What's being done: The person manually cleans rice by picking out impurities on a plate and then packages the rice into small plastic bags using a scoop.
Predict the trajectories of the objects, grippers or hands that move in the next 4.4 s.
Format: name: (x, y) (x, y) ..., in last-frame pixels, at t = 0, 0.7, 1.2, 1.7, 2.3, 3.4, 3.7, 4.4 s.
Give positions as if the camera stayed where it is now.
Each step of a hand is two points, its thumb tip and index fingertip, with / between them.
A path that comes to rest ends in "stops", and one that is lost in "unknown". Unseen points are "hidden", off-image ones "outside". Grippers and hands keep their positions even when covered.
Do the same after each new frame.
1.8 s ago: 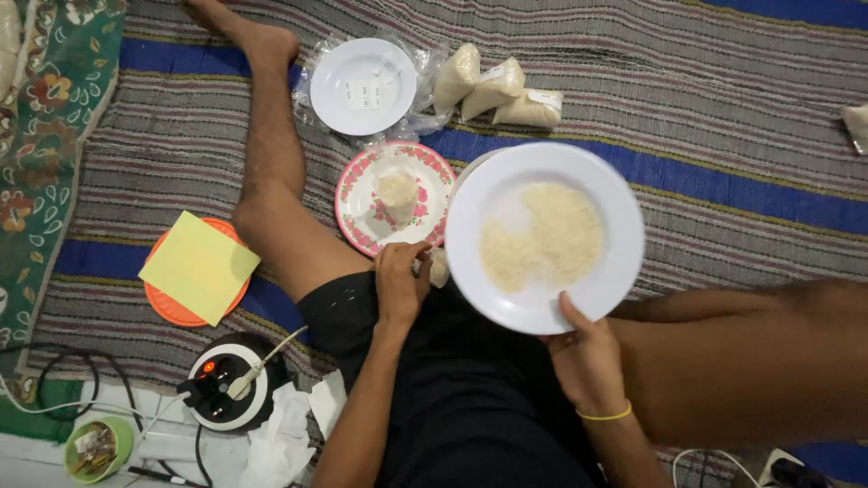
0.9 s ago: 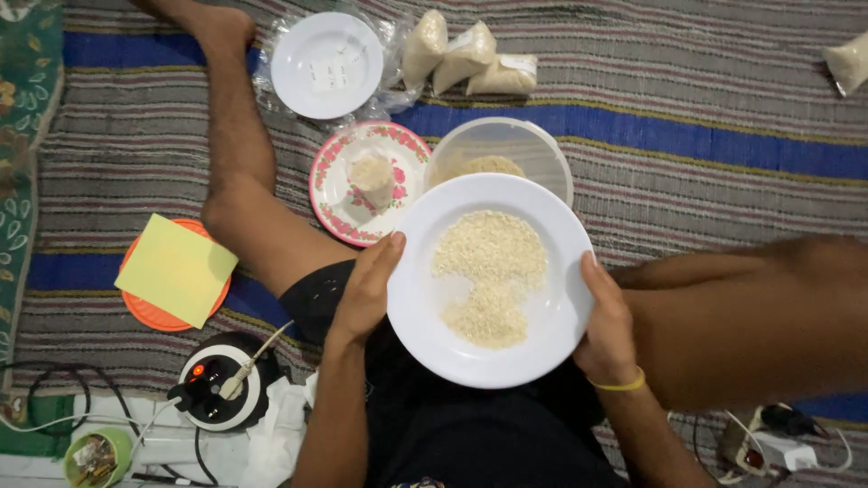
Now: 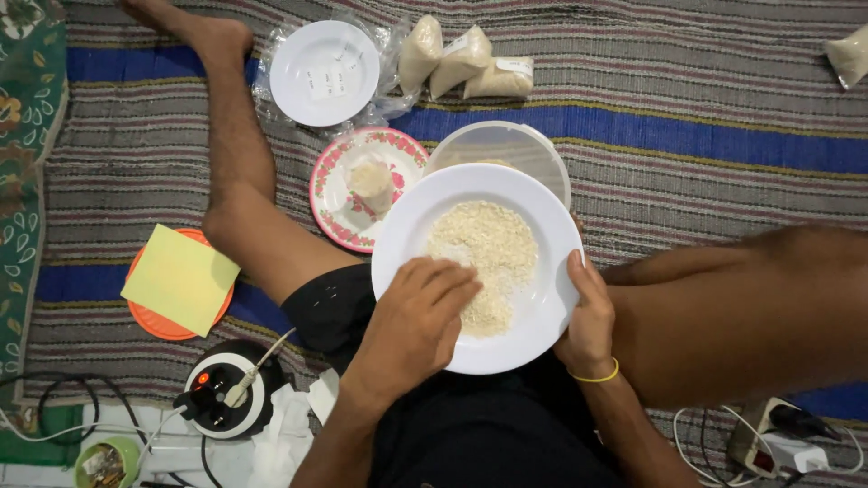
left hand: (454, 304)/(483, 283) (465, 310)/(493, 297) (477, 306)/(508, 284) (496, 315)/(527, 289) (491, 316)/(514, 296) (473, 299)/(489, 273) (486, 308)/(497, 282) (479, 293)/(485, 265)

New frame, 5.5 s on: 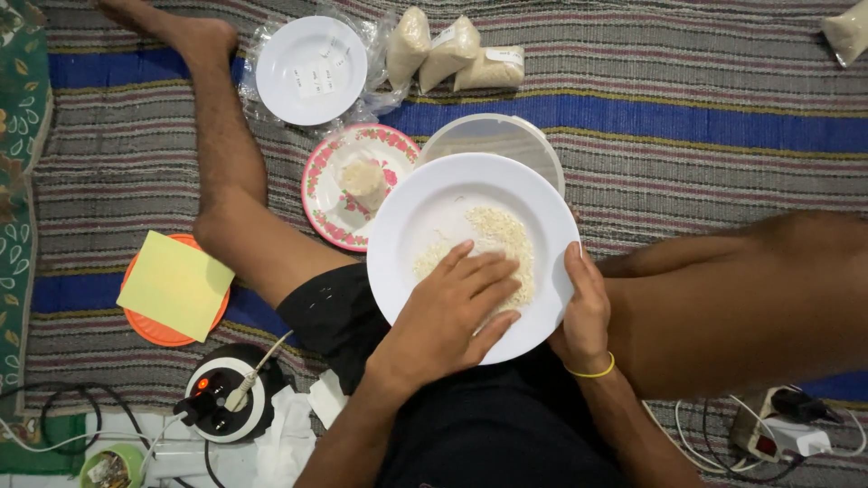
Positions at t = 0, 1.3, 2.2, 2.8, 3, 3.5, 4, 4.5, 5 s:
left hand: (515, 317)/(519, 282) (500, 311)/(500, 274) (440, 267)/(444, 244) (446, 277)/(454, 253) (445, 294)/(455, 274) (448, 284)/(453, 259) (456, 283)/(454, 258) (453, 287)/(447, 264) (449, 299)/(445, 273)

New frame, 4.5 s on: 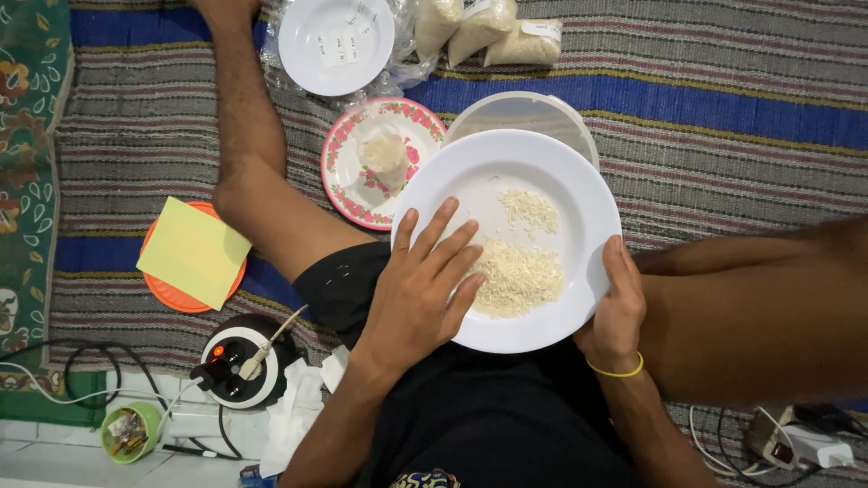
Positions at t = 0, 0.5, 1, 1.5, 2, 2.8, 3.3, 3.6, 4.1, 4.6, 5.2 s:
white plate with rice grains: (506, 241) (508, 241) (510, 242) (506, 246) (527, 226) (571, 180) (521, 221) (513, 235) (513, 238) (511, 238) (562, 183)
left hand: (486, 272)/(481, 247) (481, 284)/(479, 256) (468, 214)/(470, 214) (469, 199)/(458, 214) (444, 193)/(438, 187) (430, 237)/(427, 231) (506, 228)/(499, 225) (520, 227)/(516, 226) (522, 235)/(518, 231) (516, 230)/(509, 228) (399, 225)/(394, 230)
right hand: (620, 244)/(593, 220) (623, 244)/(591, 223) (625, 244)/(595, 229) (618, 244)/(592, 222) (634, 239)/(617, 218) (652, 239)/(648, 201) (632, 237)/(597, 224) (632, 239)/(592, 231) (627, 237)/(586, 227) (620, 241)/(584, 227) (649, 239)/(641, 206)

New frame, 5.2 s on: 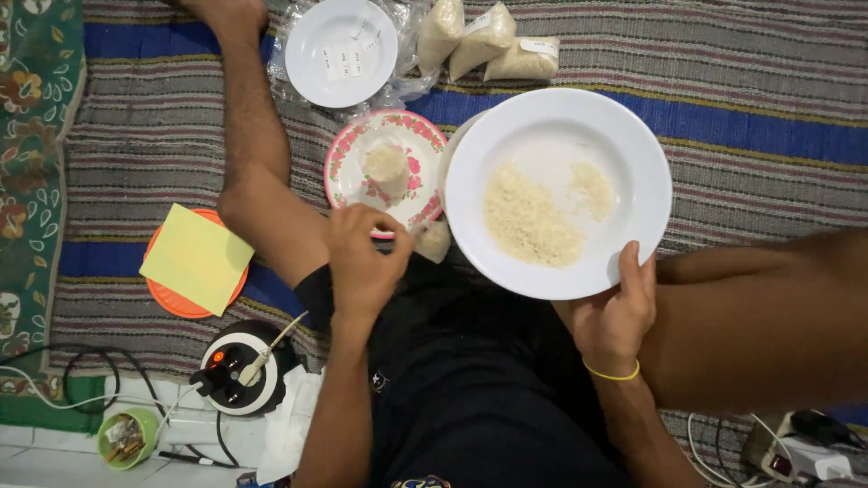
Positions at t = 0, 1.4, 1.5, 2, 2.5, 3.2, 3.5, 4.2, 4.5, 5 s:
white plate with rice grains: (559, 194) (501, 253) (499, 253) (500, 255) (502, 253) (503, 252) (504, 255) (502, 256) (494, 261) (493, 265)
left hand: (400, 233)/(396, 237) (455, 247)/(472, 219) (481, 256)/(506, 224) (502, 260)/(521, 236) (519, 288)/(535, 278) (528, 293)/(548, 277) (535, 302)/(554, 280) (532, 301)/(546, 283) (532, 321)/(553, 297) (540, 302)/(549, 273)
right hand: (643, 248)/(636, 216) (604, 244)/(575, 240) (604, 245)/(574, 237) (608, 247)/(578, 237) (611, 246)/(581, 228) (614, 249)/(585, 225) (614, 246)/(583, 220) (618, 248)/(586, 224) (596, 263)/(595, 217) (596, 264)/(591, 224)

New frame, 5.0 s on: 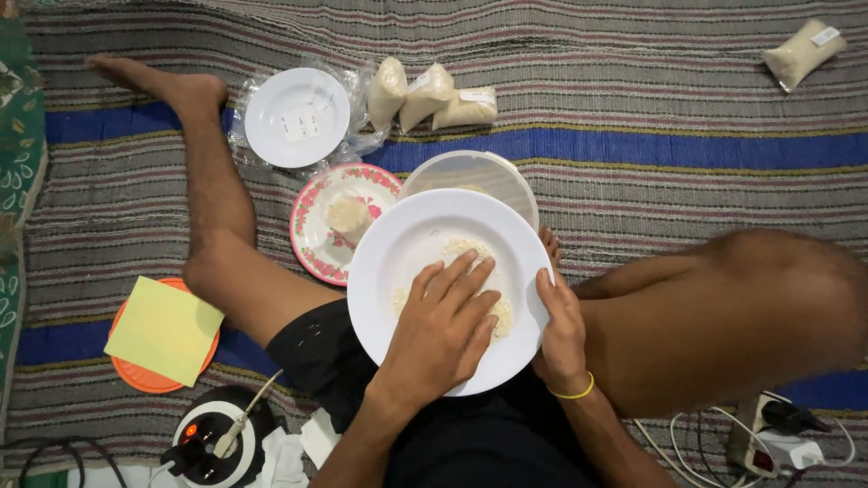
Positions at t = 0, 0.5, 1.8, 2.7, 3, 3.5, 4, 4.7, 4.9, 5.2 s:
white plate with rice grains: (450, 293) (453, 287) (456, 289) (472, 247) (492, 229) (479, 241) (458, 287) stops
left hand: (493, 322)/(497, 294) (501, 325)/(501, 312) (404, 277)/(423, 238) (385, 316)/(400, 305) (373, 280)/(374, 262) (377, 272)/(377, 256) (438, 294)/(458, 252) (436, 332)/(449, 291) (438, 314)/(447, 267) (427, 311)/(431, 268)
right hand: (542, 280)/(535, 243) (551, 270)/(529, 249) (554, 267)/(540, 242) (563, 261)/(550, 235) (574, 260)/(562, 227) (567, 264)/(554, 235) (554, 266)/(529, 249) (553, 275)/(533, 241) stops

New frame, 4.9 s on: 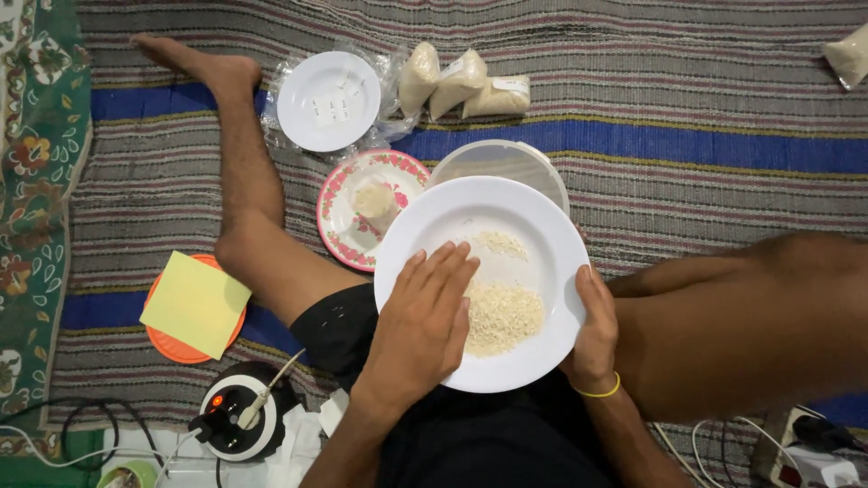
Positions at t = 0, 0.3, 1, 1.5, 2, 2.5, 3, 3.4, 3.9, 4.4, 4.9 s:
white plate with rice grains: (483, 285) (483, 286) (483, 286) (484, 286) (487, 269) (493, 258) (490, 263) (490, 269) (505, 239) (519, 224) (495, 260)
left hand: (464, 309)/(476, 261) (453, 305)/(459, 262) (483, 323)/(510, 261) (450, 325)/(478, 267) (412, 321)/(433, 267) (426, 349)/(435, 314) (436, 362)/(447, 333) (436, 372)/(441, 363) (398, 332)/(401, 330) (420, 264)/(417, 259) (388, 265)/(402, 246)
right hand: (584, 275)/(563, 241) (585, 277)/(563, 245) (583, 279)/(564, 241) (585, 278)/(564, 241) (589, 276)/(574, 253) (588, 272)/(568, 241) (589, 272)/(568, 248) (590, 273)/(572, 249) (595, 269)/(585, 229) (596, 269)/(599, 229) (591, 269)/(578, 242)

